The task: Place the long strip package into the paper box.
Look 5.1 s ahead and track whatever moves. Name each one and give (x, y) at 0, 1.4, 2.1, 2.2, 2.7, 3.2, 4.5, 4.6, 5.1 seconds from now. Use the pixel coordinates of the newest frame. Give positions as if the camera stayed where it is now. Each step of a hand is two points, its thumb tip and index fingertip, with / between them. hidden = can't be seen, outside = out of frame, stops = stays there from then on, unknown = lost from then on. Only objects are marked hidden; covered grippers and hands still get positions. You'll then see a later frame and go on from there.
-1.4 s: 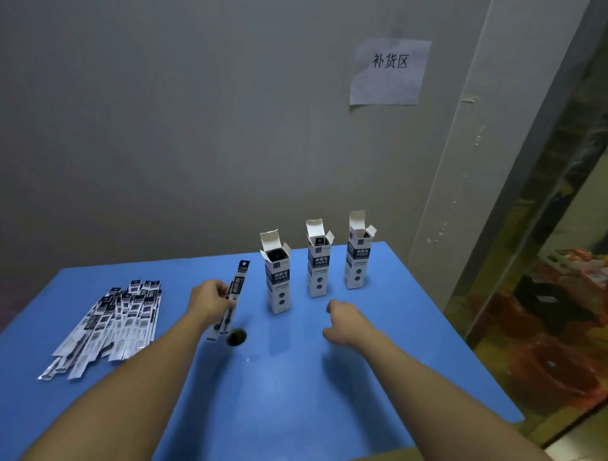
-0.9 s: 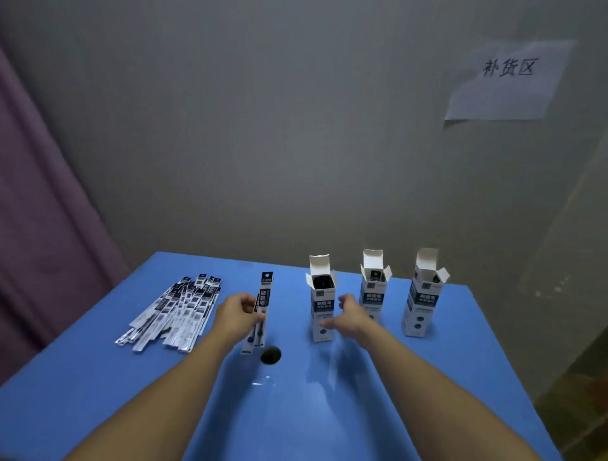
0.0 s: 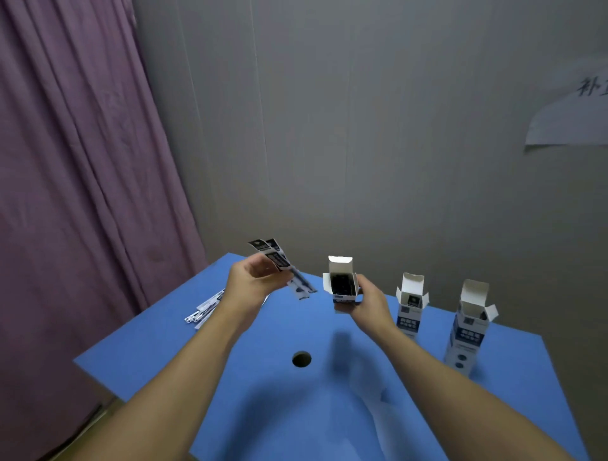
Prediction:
white and black paper box: (343, 288) (332, 296) (319, 307) (315, 307) (314, 307) (322, 312) (330, 321) (332, 328) (350, 316)
long strip refill packages: (283, 267) (311, 256) (310, 267) (306, 271) (311, 275) (312, 285) hidden hidden hidden
left hand: (289, 277)/(287, 268) (312, 260)/(313, 260) (306, 276)/(309, 272) (302, 279)/(306, 272) (304, 280)/(304, 281) (312, 286)/(311, 279) (320, 294)/(320, 299) (324, 290)/(322, 293) (257, 321)/(265, 313)
right hand: (340, 307)/(340, 286) (334, 313)/(327, 291) (314, 321)/(315, 300) (310, 320)/(313, 299) (308, 320)/(311, 295) (316, 324)/(317, 298) (323, 332)/(335, 317) (324, 335)/(336, 319) (344, 329)/(356, 318)

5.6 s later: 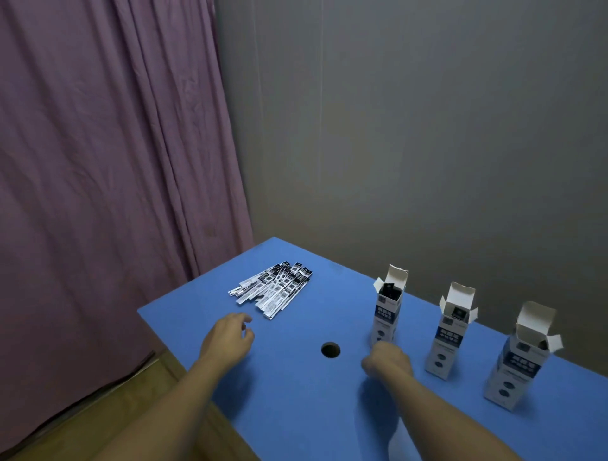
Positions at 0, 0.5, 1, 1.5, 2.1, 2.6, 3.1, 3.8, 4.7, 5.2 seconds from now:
long strip refill packages: hidden hidden hidden hidden (258, 286) (256, 284) (248, 281) (274, 269) (313, 311) (323, 313)
left hand: (248, 327)/(249, 317) (164, 323)/(167, 310) (165, 300)/(167, 291) (213, 275)/(215, 275) (265, 286)/(258, 279) (262, 284)/(253, 281) (254, 282)/(245, 271) (273, 276)/(273, 269) (313, 322)/(309, 314) (329, 320)/(324, 314)
right hand: (374, 363)/(378, 360) (274, 319)/(281, 309) (239, 297)/(244, 288) (273, 275)/(276, 271) (290, 274)/(296, 268) (290, 273)/(297, 266) (289, 274)/(294, 270) (298, 322)/(311, 322) (367, 440)/(402, 453) (397, 409)/(427, 407)

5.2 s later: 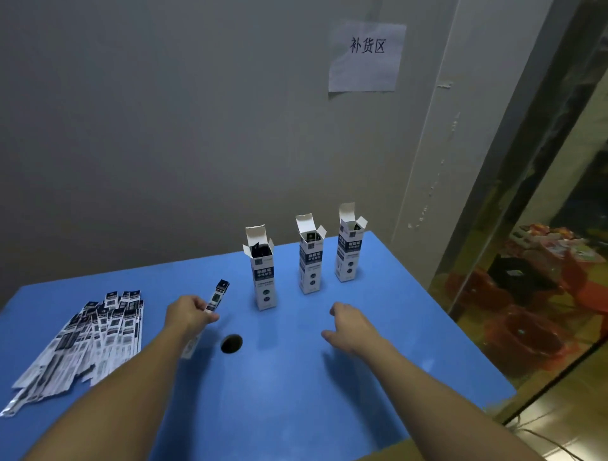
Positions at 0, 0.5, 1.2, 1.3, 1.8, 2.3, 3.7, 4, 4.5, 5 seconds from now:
white and black paper box: (263, 276) (263, 276) (253, 270) (253, 267) (248, 258) (248, 257) (242, 262) (239, 262) (241, 272) (248, 282)
long strip refill packages: (206, 317) (206, 291) (196, 252) (202, 241) (239, 211) (233, 214) (238, 220) (239, 243) (237, 257) hidden
left hand: (218, 317)/(207, 316) (217, 290)/(208, 292) (207, 257)/(202, 250) (211, 246)/(206, 237) (251, 216)/(242, 208) (247, 216)/(236, 210) (252, 223)/(243, 221) (251, 246)/(243, 241) (244, 255)/(238, 251) (244, 255)/(245, 250)
right hand: (323, 331)/(334, 312) (276, 294)/(292, 267) (261, 287)/(260, 269) (260, 284)/(258, 264) (250, 277)/(251, 255) (251, 275)/(250, 252) (247, 280)/(248, 258) (244, 281)/(244, 258) (246, 289)/(243, 265) (249, 294)/(247, 269)

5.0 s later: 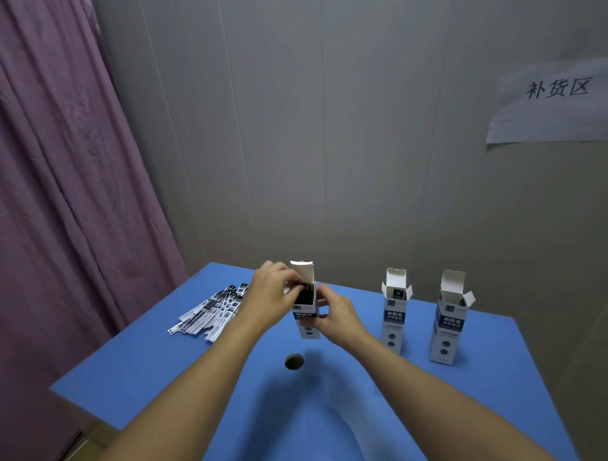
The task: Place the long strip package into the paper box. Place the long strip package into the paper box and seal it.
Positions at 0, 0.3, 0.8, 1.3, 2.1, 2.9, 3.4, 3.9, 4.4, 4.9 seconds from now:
white and black paper box: (306, 310) (306, 311) (306, 312) (307, 319) (331, 315) (334, 310) stops
left hand: (300, 284)/(303, 281) (297, 284)/(298, 286) (298, 285)/(299, 284) (291, 297)/(297, 289) (271, 295)/(274, 290) (198, 365)/(194, 353) (118, 381)/(117, 365) (132, 358)/(136, 345) (173, 322)/(176, 318) (202, 310)/(197, 305)
right hand: (302, 320)/(308, 298) (303, 323)/(307, 301) (303, 322)/(307, 301) (304, 331)/(309, 308) (325, 317)/(336, 304) (336, 350)/(343, 342) (248, 352)/(252, 340) (214, 344)/(218, 330) (230, 314)/(233, 304) (237, 302)/(237, 292)

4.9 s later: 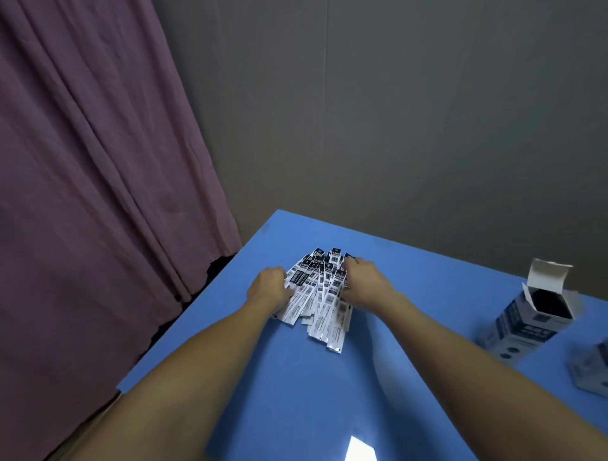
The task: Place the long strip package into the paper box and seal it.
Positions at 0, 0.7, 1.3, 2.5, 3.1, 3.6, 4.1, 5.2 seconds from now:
white and black paper box: (525, 323) (525, 323) (525, 323) (525, 323) (525, 323) (522, 328) (545, 315) (566, 333)
long strip refill packages: (294, 280) (288, 284) (272, 283) (380, 318) (472, 367) (446, 361) (535, 285) outside
left hand: (293, 288)/(283, 278) (277, 292)/(280, 288) (262, 287)/(272, 281) (372, 324)/(375, 321) (470, 375)/(468, 367) (445, 369)/(446, 365) (548, 315)/(557, 298) outside
right hand: (351, 289)/(347, 272) (353, 289)/(348, 273) (345, 299)/(340, 281) (519, 443)/(527, 417) (566, 411)/(583, 374) (533, 339)/(556, 303) (556, 348)/(570, 326) (588, 365)/(601, 332)

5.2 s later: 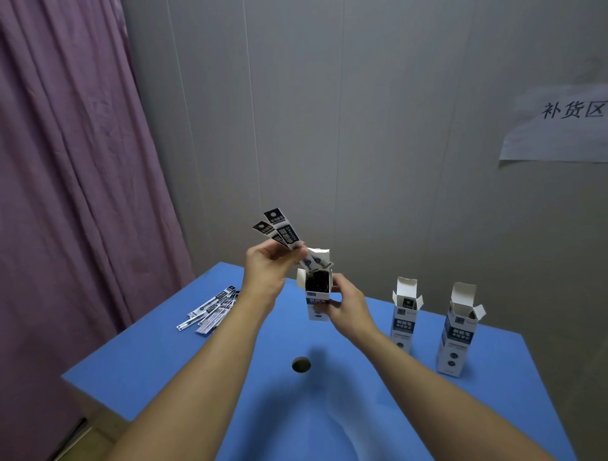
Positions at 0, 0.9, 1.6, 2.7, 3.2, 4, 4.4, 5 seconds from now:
white and black paper box: (318, 293) (313, 297) (338, 305) (349, 314) (348, 312) (349, 293) (346, 297) (347, 312)
long strip refill packages: (293, 241) (304, 263) (335, 272) (347, 289) (350, 284) hidden hidden hidden
left hand: (307, 253)/(302, 247) (315, 272)/(308, 264) (336, 271)/(332, 271) (344, 284)/(343, 286) (342, 276)/(341, 278) (347, 265)/(354, 285) (350, 270)/(353, 284) (352, 268)/(353, 296)
right hand: (320, 304)/(319, 284) (314, 307)/(315, 288) (335, 311)/(341, 295) (344, 320)/(351, 303) (345, 315)/(351, 299) (344, 298)/(350, 280) (363, 275)/(346, 276) (356, 276)/(352, 271)

